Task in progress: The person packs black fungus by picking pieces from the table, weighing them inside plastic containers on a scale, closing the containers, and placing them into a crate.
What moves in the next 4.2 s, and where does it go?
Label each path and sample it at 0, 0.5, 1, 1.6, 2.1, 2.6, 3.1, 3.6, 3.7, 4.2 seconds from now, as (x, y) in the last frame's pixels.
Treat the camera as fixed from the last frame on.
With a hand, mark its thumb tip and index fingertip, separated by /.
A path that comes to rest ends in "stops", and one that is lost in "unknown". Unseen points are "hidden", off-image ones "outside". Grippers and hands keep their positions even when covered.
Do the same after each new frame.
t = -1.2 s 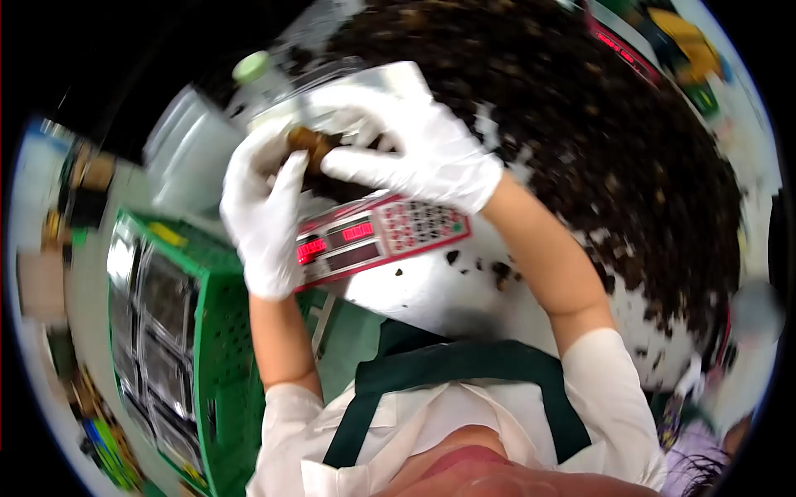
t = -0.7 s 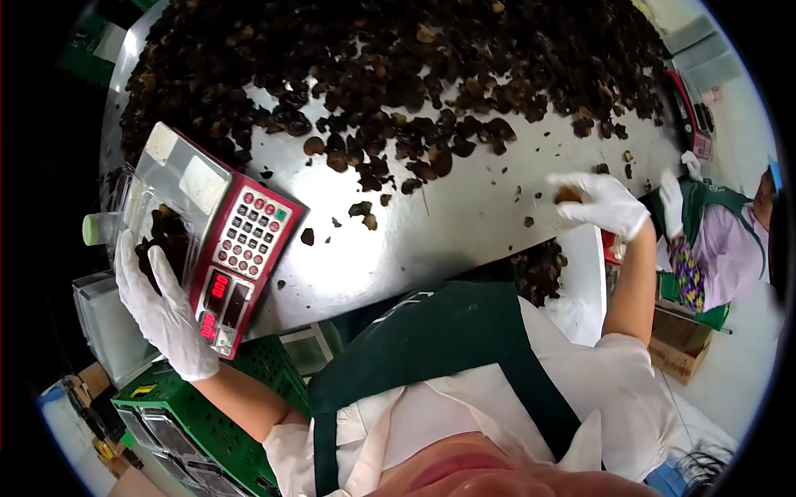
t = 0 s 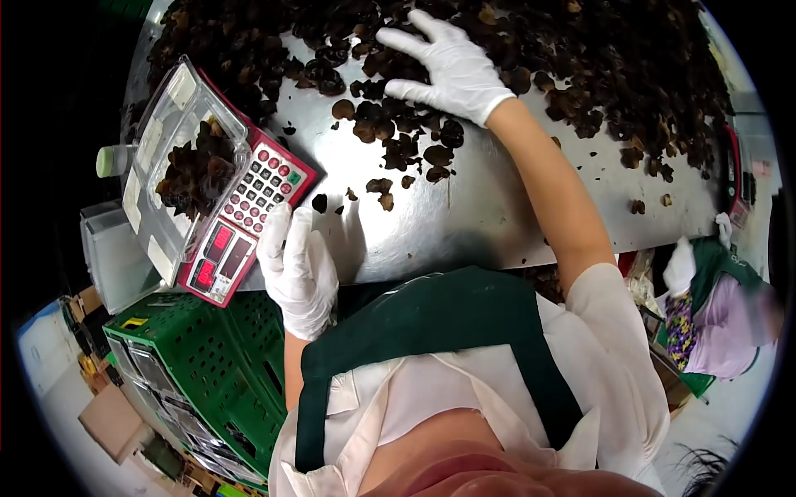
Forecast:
handful of black fungus: (417, 68) (436, 69) (315, 62) (162, 176) (200, 163) stops
dark brown fungus piece: hidden hidden hidden (132, 191) (149, 210) hidden hidden hidden hidden hidden
round brown fungus piece: hidden hidden hidden hidden hidden hidden hidden hidden (633, 95) (649, 166)
left hand: (313, 234)/(296, 209) (322, 241)/(319, 221) (162, 265)/(139, 254) (149, 183)/(125, 164) (156, 212)/(139, 189) (326, 220)/(302, 168) (409, 208)/(410, 164) stops
right hand: (392, 93)/(390, 41) (421, 48)/(416, 47) (276, 9)/(262, 23) (134, 185)/(141, 178) (163, 207)/(144, 179) (300, 216)/(288, 180) (616, 190)/(620, 184) (623, 57)/(619, 64) (633, 69)/(627, 75) (675, 152)/(661, 133)

